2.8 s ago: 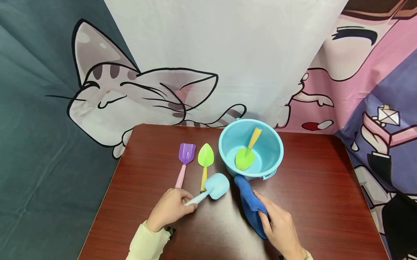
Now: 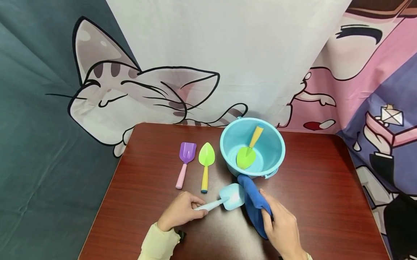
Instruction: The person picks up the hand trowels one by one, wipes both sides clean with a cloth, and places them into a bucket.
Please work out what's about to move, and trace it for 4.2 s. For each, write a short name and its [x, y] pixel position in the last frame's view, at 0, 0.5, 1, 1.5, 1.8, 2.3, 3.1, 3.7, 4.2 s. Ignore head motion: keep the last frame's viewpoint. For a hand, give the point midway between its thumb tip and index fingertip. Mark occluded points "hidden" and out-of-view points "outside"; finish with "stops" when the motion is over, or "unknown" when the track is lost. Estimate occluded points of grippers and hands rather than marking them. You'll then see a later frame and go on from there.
blue cleaning cloth: [255, 204] [242, 197] [246, 199] [252, 205] [259, 208] [258, 207] [250, 204] [242, 196] [237, 198]
left hand: [206, 212] [213, 214] [214, 217] [209, 217] [205, 214] [207, 211] [207, 213] [209, 213] [213, 214]
right hand: [261, 199] [232, 209] [236, 211] [254, 202] [262, 201] [264, 202] [255, 202] [246, 203] [233, 210]

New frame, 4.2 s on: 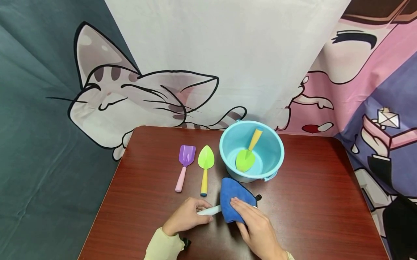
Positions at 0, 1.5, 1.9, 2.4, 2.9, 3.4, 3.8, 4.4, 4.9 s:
light blue toy trowel: [218, 209] [218, 206] [219, 208] [217, 210] [221, 209] [221, 210] [218, 209] [204, 187] [220, 156]
blue cleaning cloth: [237, 200] [249, 204] [245, 203] [238, 202] [242, 200] [248, 203] [252, 207] [256, 209] [257, 209]
left hand: [213, 217] [204, 218] [206, 219] [213, 218] [212, 219] [207, 221] [201, 217] [187, 192] [208, 161]
right hand: [233, 212] [254, 205] [252, 207] [231, 215] [235, 211] [249, 205] [256, 205] [261, 205] [263, 205]

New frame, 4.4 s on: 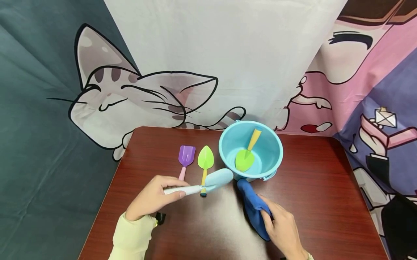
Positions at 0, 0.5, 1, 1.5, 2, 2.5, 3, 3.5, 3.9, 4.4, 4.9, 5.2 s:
light blue toy trowel: [203, 186] [219, 155] [230, 152] [236, 157] [234, 156] [242, 153] stops
left hand: [186, 192] [208, 160] [222, 151] [232, 155] [232, 152] [228, 147] [200, 150] [179, 166] [178, 173] [179, 175] stops

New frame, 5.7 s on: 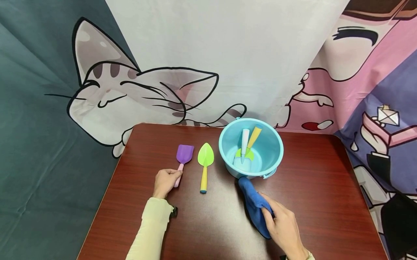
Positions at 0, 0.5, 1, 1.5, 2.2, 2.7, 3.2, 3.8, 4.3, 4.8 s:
purple trowel with pink handle: [182, 164] [189, 172] [205, 189] [216, 205] [216, 207] [221, 209] [222, 205] [216, 205] [218, 206] [213, 210]
blue cleaning cloth: [255, 207] [255, 206] [254, 204] [248, 201] [238, 198] [242, 198] [245, 196] [252, 204] [238, 196] [237, 200]
left hand: [179, 173] [180, 182] [192, 202] [202, 215] [210, 214] [211, 217] [208, 216] [201, 215] [206, 215] [210, 214]
right hand: [261, 201] [262, 201] [261, 201] [254, 204] [228, 210] [232, 209] [244, 205] [258, 201] [237, 206] [225, 214]

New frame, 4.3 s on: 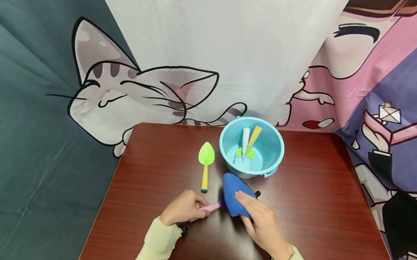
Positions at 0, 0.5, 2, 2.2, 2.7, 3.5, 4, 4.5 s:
blue cleaning cloth: [238, 195] [238, 199] [253, 201] [253, 201] [249, 199] [237, 197] [233, 199] [242, 193]
left hand: [207, 214] [211, 213] [204, 219] [202, 219] [206, 219] [211, 216] [212, 223] [210, 223]
right hand: [238, 205] [226, 213] [260, 200] [261, 200] [257, 201] [238, 209] [228, 215] [242, 204]

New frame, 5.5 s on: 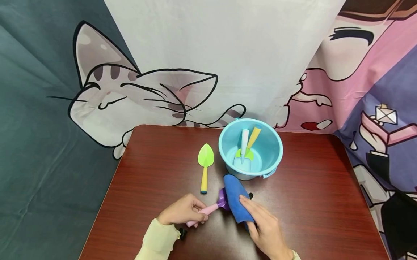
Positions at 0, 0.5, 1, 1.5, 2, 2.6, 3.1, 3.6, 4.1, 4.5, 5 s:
purple trowel with pink handle: [217, 206] [217, 208] [220, 207] [218, 208] [211, 208] [200, 189] [208, 154] [221, 141] [228, 143] [231, 143] [231, 146]
blue cleaning cloth: [238, 199] [235, 200] [238, 197] [244, 195] [247, 203] [252, 204] stops
left hand: [206, 222] [209, 223] [210, 223] [207, 224] [200, 222] [188, 201] [196, 166] [211, 148] [225, 142] [229, 139] [231, 138]
right hand: [243, 210] [232, 213] [235, 209] [243, 205] [251, 203] [258, 202] stops

